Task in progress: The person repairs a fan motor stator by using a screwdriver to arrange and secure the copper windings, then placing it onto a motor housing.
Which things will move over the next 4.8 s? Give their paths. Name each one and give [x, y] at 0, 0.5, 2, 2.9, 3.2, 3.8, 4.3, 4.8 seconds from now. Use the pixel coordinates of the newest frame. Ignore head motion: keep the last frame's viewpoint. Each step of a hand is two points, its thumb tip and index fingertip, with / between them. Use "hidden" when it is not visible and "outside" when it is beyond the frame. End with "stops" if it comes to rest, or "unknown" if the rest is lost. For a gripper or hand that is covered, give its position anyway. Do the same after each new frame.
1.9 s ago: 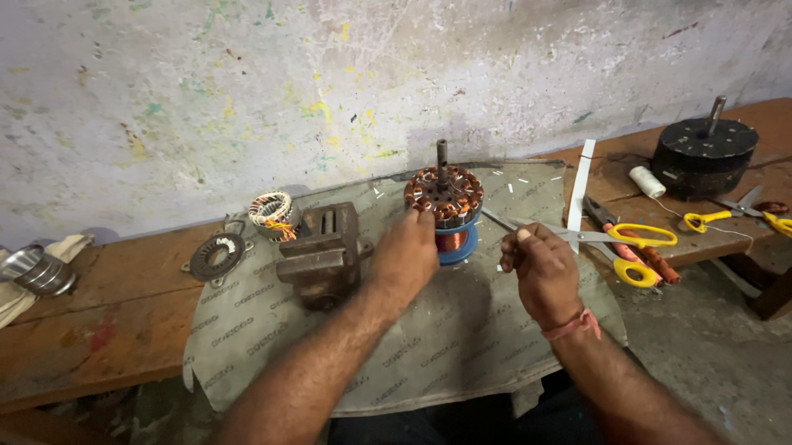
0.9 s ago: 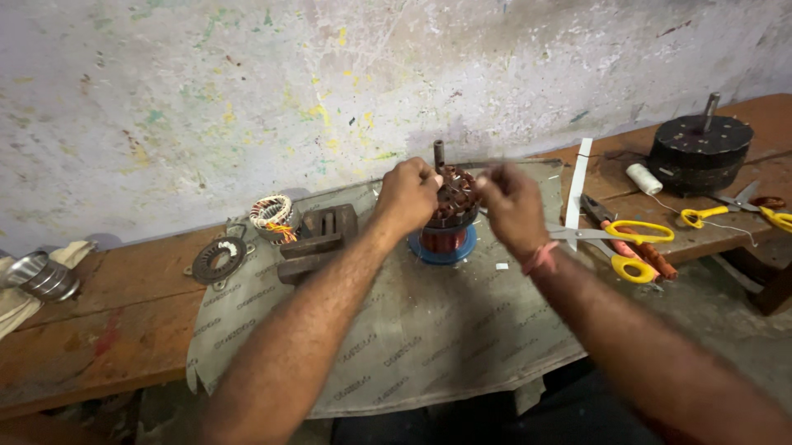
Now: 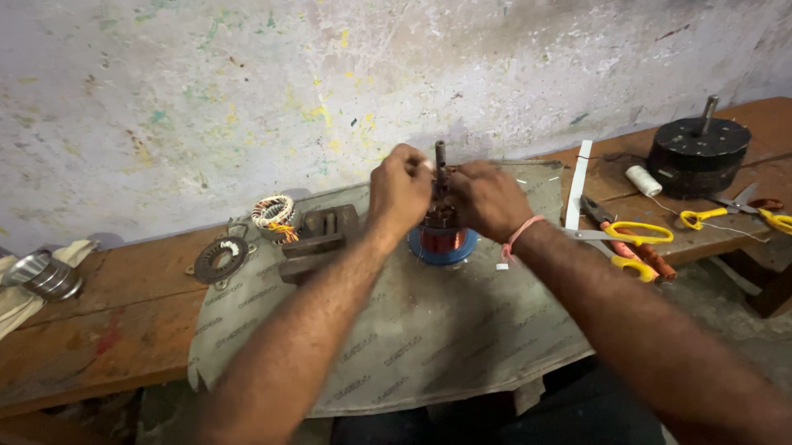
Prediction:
large yellow-handled scissors: [596, 237] [596, 237] [596, 238] [550, 246] [526, 234] [559, 222] [544, 192] [557, 193]
left hand: [425, 169]/[426, 164] [437, 225]/[434, 209] [461, 217]/[468, 215] [451, 219]/[465, 204] [453, 220]/[468, 206] [448, 217]/[458, 209] stops
right hand: [455, 193]/[452, 181] [480, 241]/[480, 237] [554, 223]/[557, 218] [495, 229]/[492, 216] [468, 219]/[481, 215] [474, 243]/[479, 224] [471, 220]/[462, 206] [479, 241]/[470, 226]

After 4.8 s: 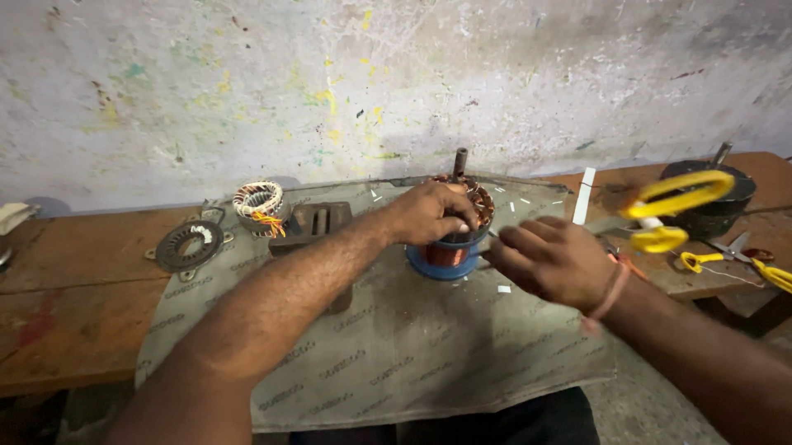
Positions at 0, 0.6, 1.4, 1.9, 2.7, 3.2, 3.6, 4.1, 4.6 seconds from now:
large yellow-handled scissors: [606, 226] [558, 273] [589, 291] [582, 236] [608, 293] [542, 282] [595, 317] [578, 261] [611, 280]
right hand: [502, 263]/[497, 246] [487, 248]/[496, 245] [497, 282]/[515, 275] [487, 245]/[493, 237] [532, 249]/[552, 248] [475, 237]/[489, 241] [510, 290]/[528, 284] [480, 248]/[493, 243] [500, 281]/[512, 268]

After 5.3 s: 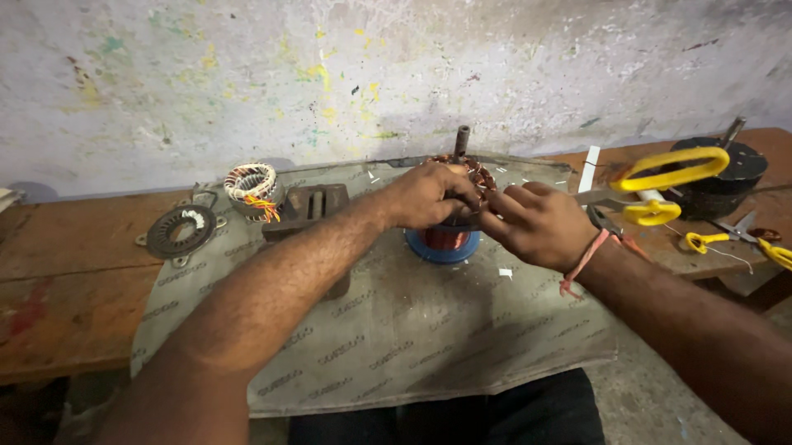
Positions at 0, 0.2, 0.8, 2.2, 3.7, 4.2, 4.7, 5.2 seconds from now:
large yellow-handled scissors: [598, 198] [599, 188] [632, 360] [611, 311] [600, 254] [583, 234] [634, 267] [587, 214]
right hand: [499, 227]/[490, 215] [498, 229]/[487, 216] [556, 250]/[564, 260] [611, 199]/[606, 217] [495, 226]/[512, 225] [478, 227]/[492, 224] [532, 244]/[548, 244] [485, 227]/[488, 218]

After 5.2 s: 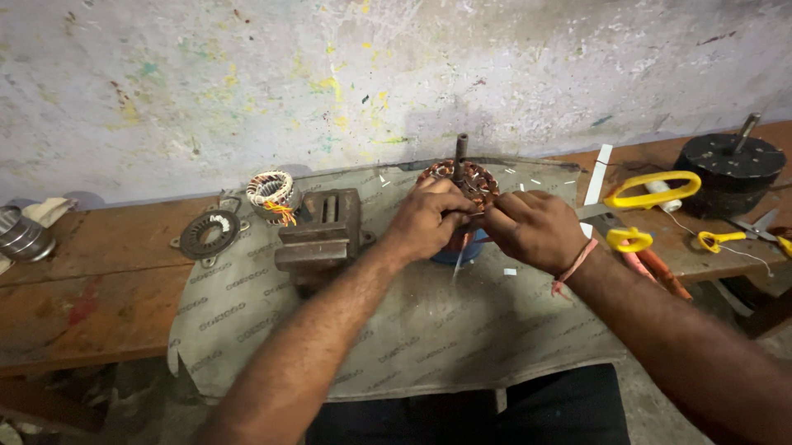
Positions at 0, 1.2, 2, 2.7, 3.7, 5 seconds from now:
large yellow-handled scissors: [592, 215] [629, 250] [595, 251] [595, 251] [580, 185] [584, 192]
left hand: [464, 218]/[470, 210] [470, 232]/[470, 212] [458, 318]/[467, 317] [480, 232]/[480, 244] [476, 267]/[478, 261] [457, 218]/[472, 202]
right hand: [490, 229]/[493, 220] [529, 225]/[549, 228] [515, 226]/[529, 225] [516, 225]/[531, 224] [488, 230]/[480, 218] [487, 225]/[486, 211]

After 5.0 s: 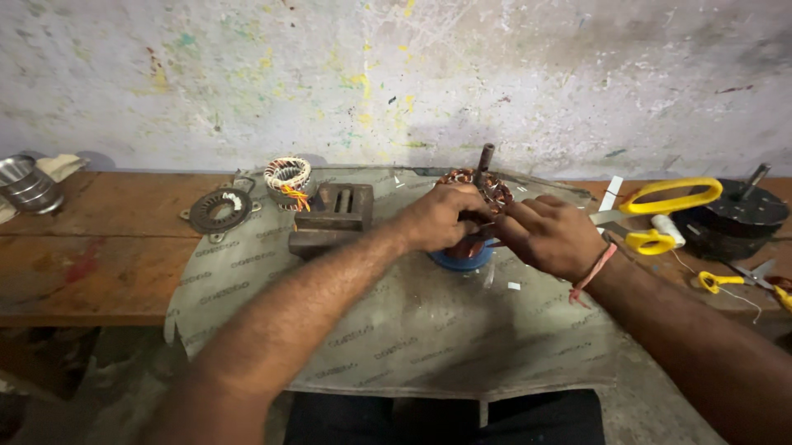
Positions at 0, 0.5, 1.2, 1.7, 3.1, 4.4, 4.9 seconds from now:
large yellow-handled scissors: [608, 219] [625, 231] [577, 290] [570, 273] [597, 257] [608, 262] [608, 262]
left hand: [474, 229]/[491, 215] [483, 227]/[491, 220] [480, 226]/[495, 218] [481, 227]/[491, 223] [484, 231]/[495, 226] [498, 237]/[524, 221] [496, 247]/[539, 217]
right hand: [506, 240]/[507, 225] [507, 267]/[509, 254] [499, 241]/[510, 241] [487, 235]/[498, 236] [493, 242]/[507, 240] [513, 299]/[532, 295] [549, 265]/[549, 269]

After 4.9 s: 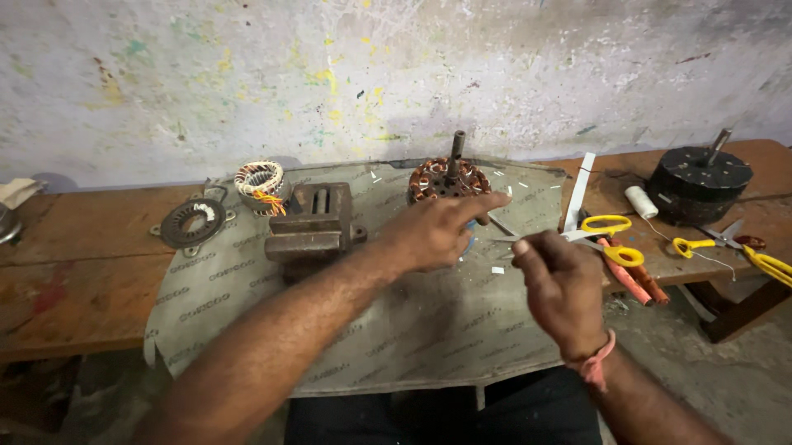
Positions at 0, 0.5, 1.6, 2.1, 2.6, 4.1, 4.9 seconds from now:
left hand: [467, 232]/[506, 198] [465, 240]/[512, 202] [489, 230]/[492, 225] [482, 262]/[471, 247] [455, 323]/[462, 299] [442, 205]/[446, 203] [447, 179]/[446, 181]
right hand: [518, 245]/[519, 250] [527, 244]/[519, 259] [516, 243]/[509, 259] [516, 231]/[511, 247] [531, 201]/[499, 198] [503, 199]/[489, 209] [449, 240]/[470, 204]

